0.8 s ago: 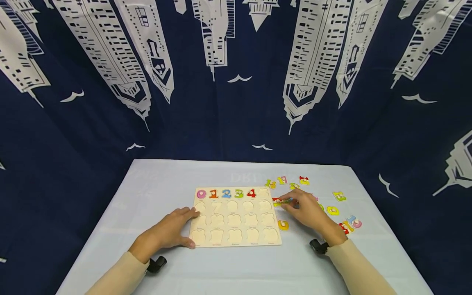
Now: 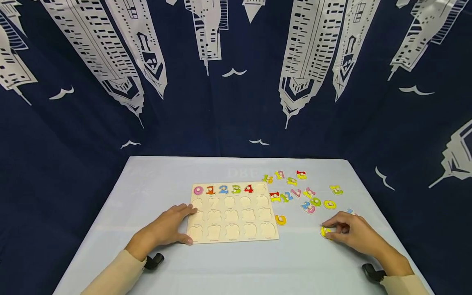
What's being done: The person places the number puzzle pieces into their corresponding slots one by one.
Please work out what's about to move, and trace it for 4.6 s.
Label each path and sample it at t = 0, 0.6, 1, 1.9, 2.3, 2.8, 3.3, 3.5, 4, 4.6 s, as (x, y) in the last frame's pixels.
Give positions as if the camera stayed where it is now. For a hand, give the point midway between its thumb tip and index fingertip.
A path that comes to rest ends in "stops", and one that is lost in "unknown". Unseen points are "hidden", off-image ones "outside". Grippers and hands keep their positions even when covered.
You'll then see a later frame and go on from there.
yellow number 5 puzzle piece: (327, 232) (324, 232) (315, 224) (271, 192) (261, 190) stops
right hand: (329, 231) (330, 236) (321, 226) (277, 192) (267, 188) (265, 188) (265, 189) (265, 188) (275, 197) (285, 221)

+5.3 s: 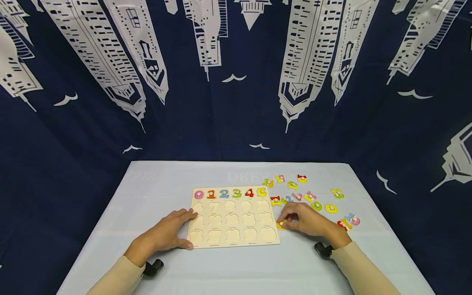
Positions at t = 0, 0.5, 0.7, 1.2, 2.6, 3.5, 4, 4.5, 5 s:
orange-yellow number 6 puzzle piece: (281, 225) (279, 219) (272, 215) (245, 208) (197, 208) stops
right hand: (286, 225) (283, 219) (277, 216) (249, 208) (201, 207) (216, 203) (243, 203) (271, 199) (304, 200)

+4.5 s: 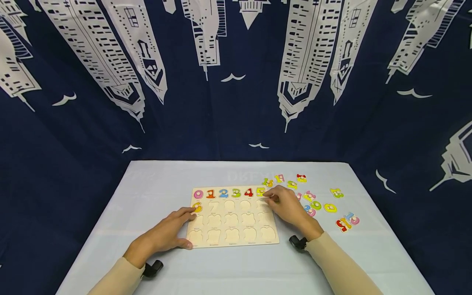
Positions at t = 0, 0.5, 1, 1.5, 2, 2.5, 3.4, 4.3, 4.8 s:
pink number 7 puzzle piece: (298, 196) (298, 196) (298, 196) (298, 196) (296, 195) (293, 194) (239, 202) (213, 206) (213, 206)
right hand: (270, 199) (303, 200) (315, 201) (315, 198) (302, 196) (300, 194) (245, 199) (218, 204) (221, 204)

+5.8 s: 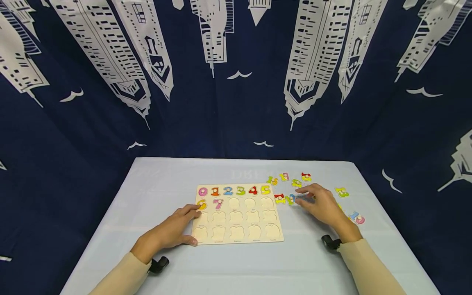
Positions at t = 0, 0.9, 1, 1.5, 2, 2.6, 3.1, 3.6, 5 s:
yellow number 8 puzzle piece: hidden (334, 207) (332, 208) (326, 201) (290, 199) (251, 201) (234, 205) stops
right hand: (301, 197) (340, 207) (340, 207) (332, 199) (295, 197) (257, 200) (239, 203) (237, 203) (317, 198)

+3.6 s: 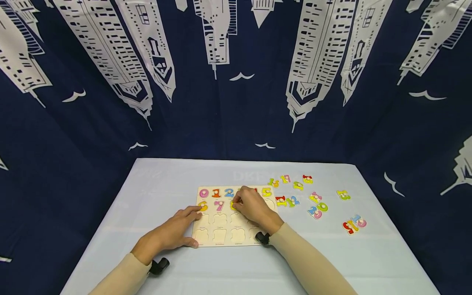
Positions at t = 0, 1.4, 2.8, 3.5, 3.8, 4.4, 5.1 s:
green number 9 puzzle piece: (322, 206) hidden (318, 202) (263, 205) (251, 206) stops
right hand: (239, 205) (318, 200) (322, 202) (270, 204) (258, 205) (256, 204) (253, 206)

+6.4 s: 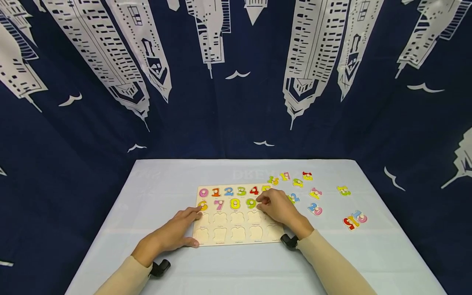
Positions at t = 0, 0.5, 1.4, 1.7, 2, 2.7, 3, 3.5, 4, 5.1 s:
blue and pink number 10 puzzle piece: (359, 216) (359, 216) (358, 215) (358, 215) (349, 207) (292, 201) (275, 202) (268, 203) stops
right hand: (262, 205) (293, 205) (367, 216) (368, 216) (358, 207) (298, 201) (282, 202) (273, 203) (273, 203) (286, 199)

